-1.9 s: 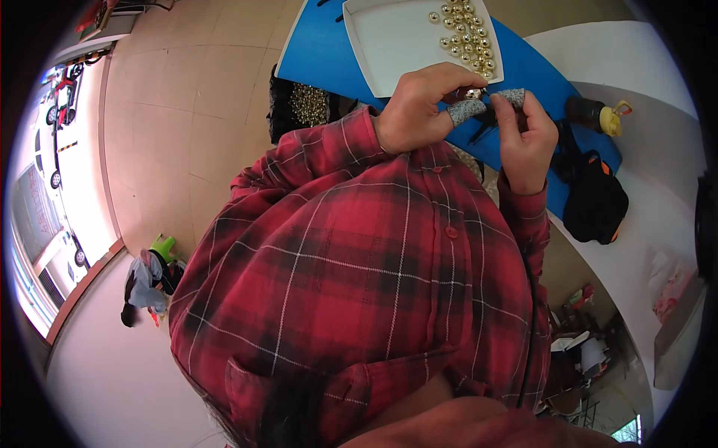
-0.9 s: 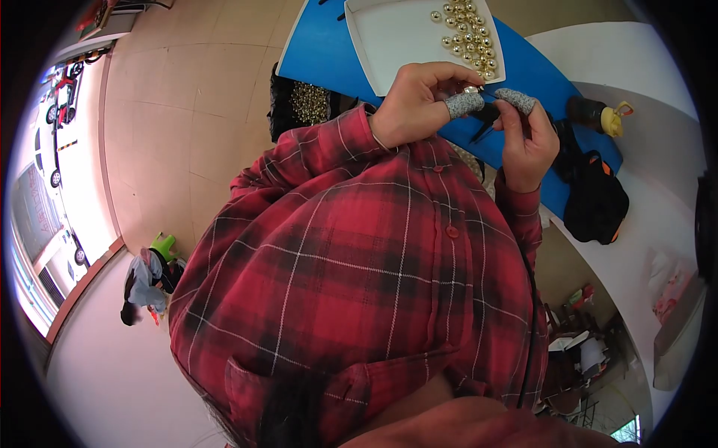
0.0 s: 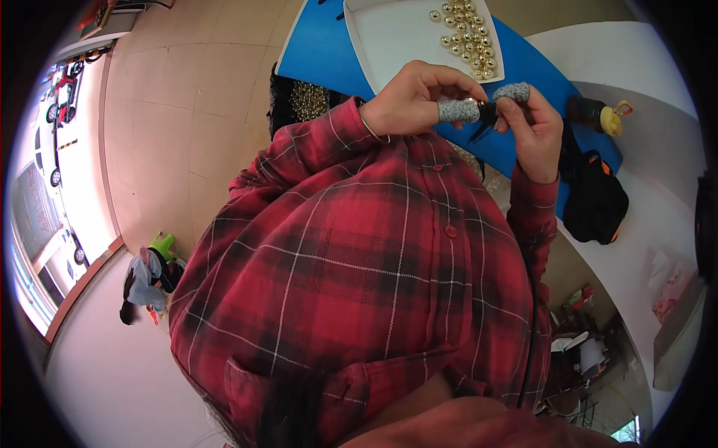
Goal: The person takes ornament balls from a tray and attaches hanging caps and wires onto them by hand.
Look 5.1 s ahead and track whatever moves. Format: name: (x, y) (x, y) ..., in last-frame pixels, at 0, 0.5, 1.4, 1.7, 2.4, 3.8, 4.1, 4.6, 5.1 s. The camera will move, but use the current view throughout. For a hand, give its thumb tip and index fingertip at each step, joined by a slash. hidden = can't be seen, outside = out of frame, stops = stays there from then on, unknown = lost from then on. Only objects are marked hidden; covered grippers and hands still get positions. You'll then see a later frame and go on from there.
gold ornament ball: (475, 105) (473, 94) (417, 75) hidden hidden hidden hidden hidden hidden
gold ornament ball: (435, 16) (435, 16) (435, 16) (435, 16) (435, 16) (424, 27) (426, 50) (423, 87) (425, 87)
thin dark wire: (488, 92) (488, 92) (435, 68) hidden hidden hidden hidden hidden hidden
left hand: (468, 115)/(482, 101) (469, 107)/(482, 88) (418, 83)/(427, 70) (310, 96)/(314, 89) (337, 37)/(342, 27) (421, 27)/(430, 24) (422, 43)/(429, 42) (416, 82)/(424, 79) (416, 80)/(424, 78)
right hand: (502, 101)/(497, 99) (508, 93)/(501, 89) (495, 84)/(488, 80) (478, 96)/(473, 95) (475, 107)/(471, 106) (481, 169)/(481, 172) (488, 148)/(489, 149) (490, 135)/(489, 139) (491, 134)/(490, 138)

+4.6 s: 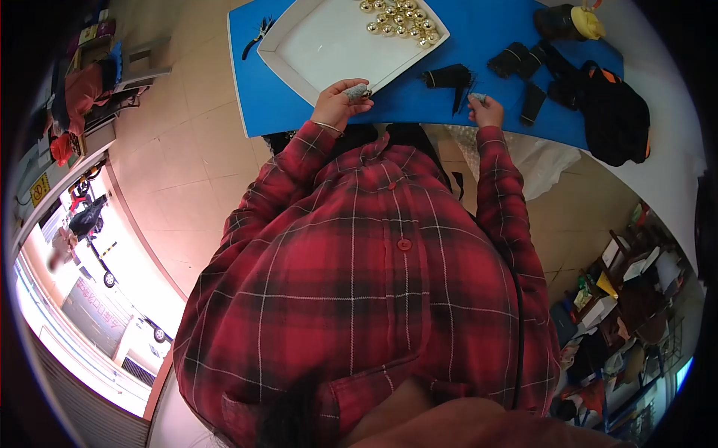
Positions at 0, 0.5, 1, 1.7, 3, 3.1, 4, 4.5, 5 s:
gold ornament ball: (366, 94) (366, 94) (369, 94) (384, 94) (349, 114) (350, 114) (349, 112) (352, 108) (349, 104)
thin dark wire: (472, 95) (473, 94) (477, 91) (469, 91) (364, 83) (359, 87) (358, 93) (358, 88) (350, 85)
left hand: (358, 90)/(366, 83) (357, 89)/(365, 81) (363, 89)/(371, 80) (378, 92)/(387, 77) (353, 116)/(359, 89) (354, 116)/(360, 90) (349, 108)/(360, 91) (352, 106)/(361, 89) (354, 108)/(354, 89)
right hand: (470, 97)/(471, 101) (471, 96)/(472, 100) (476, 94)/(476, 95) (475, 103)/(473, 98) (391, 107)/(391, 105) (389, 109)/(389, 107) (393, 97)/(386, 104) (392, 100)/(384, 100) (380, 100)/(376, 98)

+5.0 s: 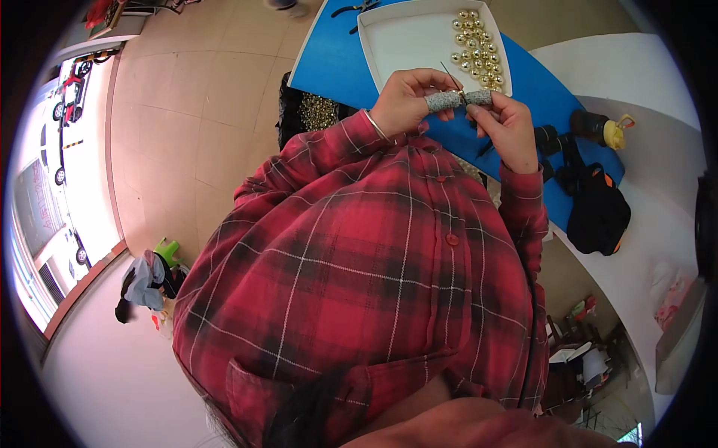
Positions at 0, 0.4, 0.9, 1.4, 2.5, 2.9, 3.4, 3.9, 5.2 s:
gold ornament ball: (460, 97) (456, 91) (455, 93) (455, 94) (452, 92) (452, 93) (446, 90) hidden (452, 121)
thin dark wire: (457, 85) (465, 103) (464, 99) (462, 96) (467, 93) (466, 95) (462, 93) (463, 100) (460, 112)
left hand: (449, 104)/(457, 90) (445, 102)/(459, 83) (451, 108)/(465, 91) (446, 102)/(462, 86) (450, 103)/(459, 87) (450, 104)/(459, 89) (448, 99)/(456, 82) (445, 107)/(460, 93) (449, 109)/(460, 107)
right hand: (471, 110)/(469, 107) (470, 100)/(467, 103) (469, 98)/(468, 102) (468, 104)/(470, 106) (475, 105)/(481, 97) (477, 106)/(479, 101) (469, 106)/(473, 105) (470, 112)/(474, 112) (473, 127)/(478, 130)

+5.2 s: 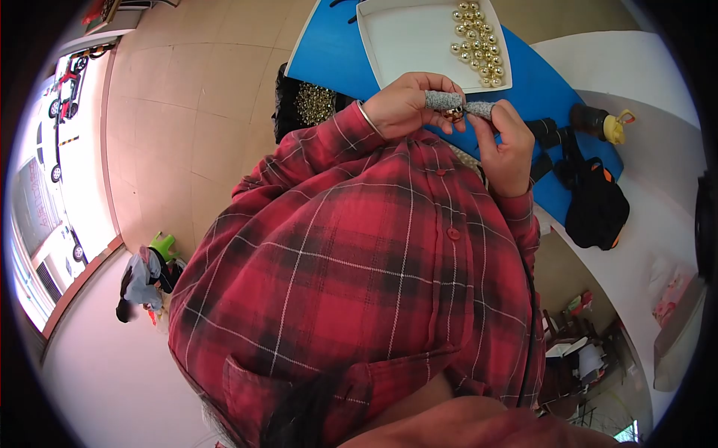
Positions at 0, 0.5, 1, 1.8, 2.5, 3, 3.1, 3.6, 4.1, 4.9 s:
gold ornament ball: (454, 113) (454, 103) (455, 106) (455, 109) (453, 103) (452, 99) (453, 101) (455, 103) (462, 110) (465, 112)
left hand: (452, 101)/(462, 99) (456, 111)/(461, 97) (457, 106)/(462, 89) (452, 104)/(458, 89) (452, 96)/(458, 88) (452, 85)/(463, 82) (452, 86)/(464, 84) (453, 95)/(463, 86) (454, 106)/(462, 94) (455, 115)/(465, 98)
right hand: (476, 120)/(481, 122) (477, 116)/(478, 114) (472, 116)/(477, 118) (470, 115)/(468, 100) (468, 116)/(473, 97) (476, 114)/(482, 98) (468, 112)/(475, 99) (466, 107)/(472, 96) (467, 111)/(474, 99) (472, 109)/(479, 115)

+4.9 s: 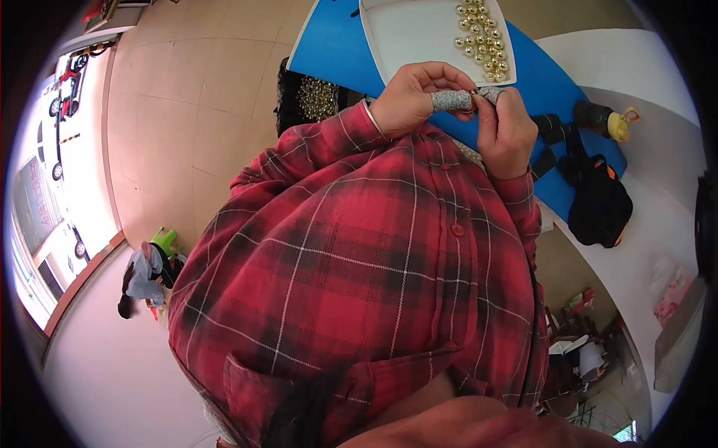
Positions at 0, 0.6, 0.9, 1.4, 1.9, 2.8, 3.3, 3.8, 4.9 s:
gold ornament ball: (472, 103) (477, 102) (477, 97) (474, 87) (473, 92) (465, 85) (465, 88) (463, 87) (472, 106)
left hand: (462, 105)/(472, 88) (459, 104)/(472, 83) (455, 99)/(477, 86) (458, 98)/(471, 74) (462, 100)/(472, 81) (458, 94)/(471, 74) (457, 95)/(470, 77) (459, 99)/(470, 77) (457, 117)/(473, 101)
right hand: (478, 100)/(486, 106) (485, 91)/(480, 94) (487, 92)/(480, 98) (492, 96)/(497, 85) (483, 94)/(490, 95) (485, 105)/(496, 103) (489, 99)/(487, 102) (490, 101)/(490, 99) (490, 106)/(488, 107)

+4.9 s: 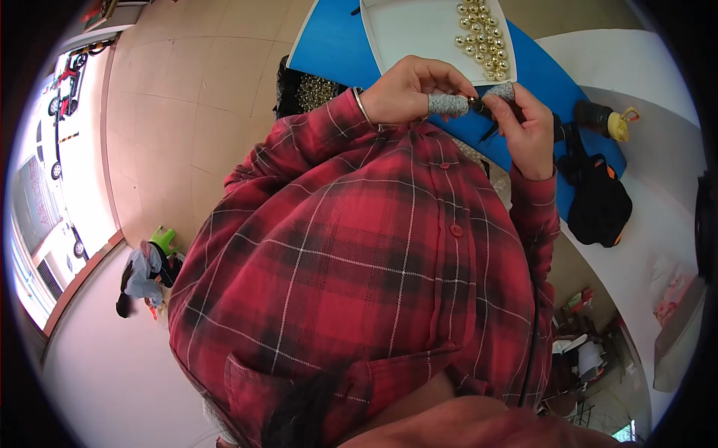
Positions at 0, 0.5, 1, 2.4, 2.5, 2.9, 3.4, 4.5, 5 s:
gold ornament ball: (460, 41) (460, 41) (460, 41) (451, 36) (451, 35) (433, 41) (424, 86) (428, 95) (426, 96)
left hand: (457, 113)/(474, 98) (459, 102)/(473, 94) (460, 111)/(472, 103) (433, 41)/(447, 34) (437, 39)/(451, 33) (429, 42)/(440, 38) (430, 82)/(434, 74) (432, 90)/(436, 83) (432, 91)/(435, 84)
right hand: (490, 103)/(489, 104) (486, 106)/(485, 93) (484, 110)/(480, 101) (479, 149)/(478, 149) (479, 162)/(478, 163) (481, 169)/(481, 169) (495, 137)/(495, 140) (498, 132)/(499, 136) (502, 133)/(502, 138)

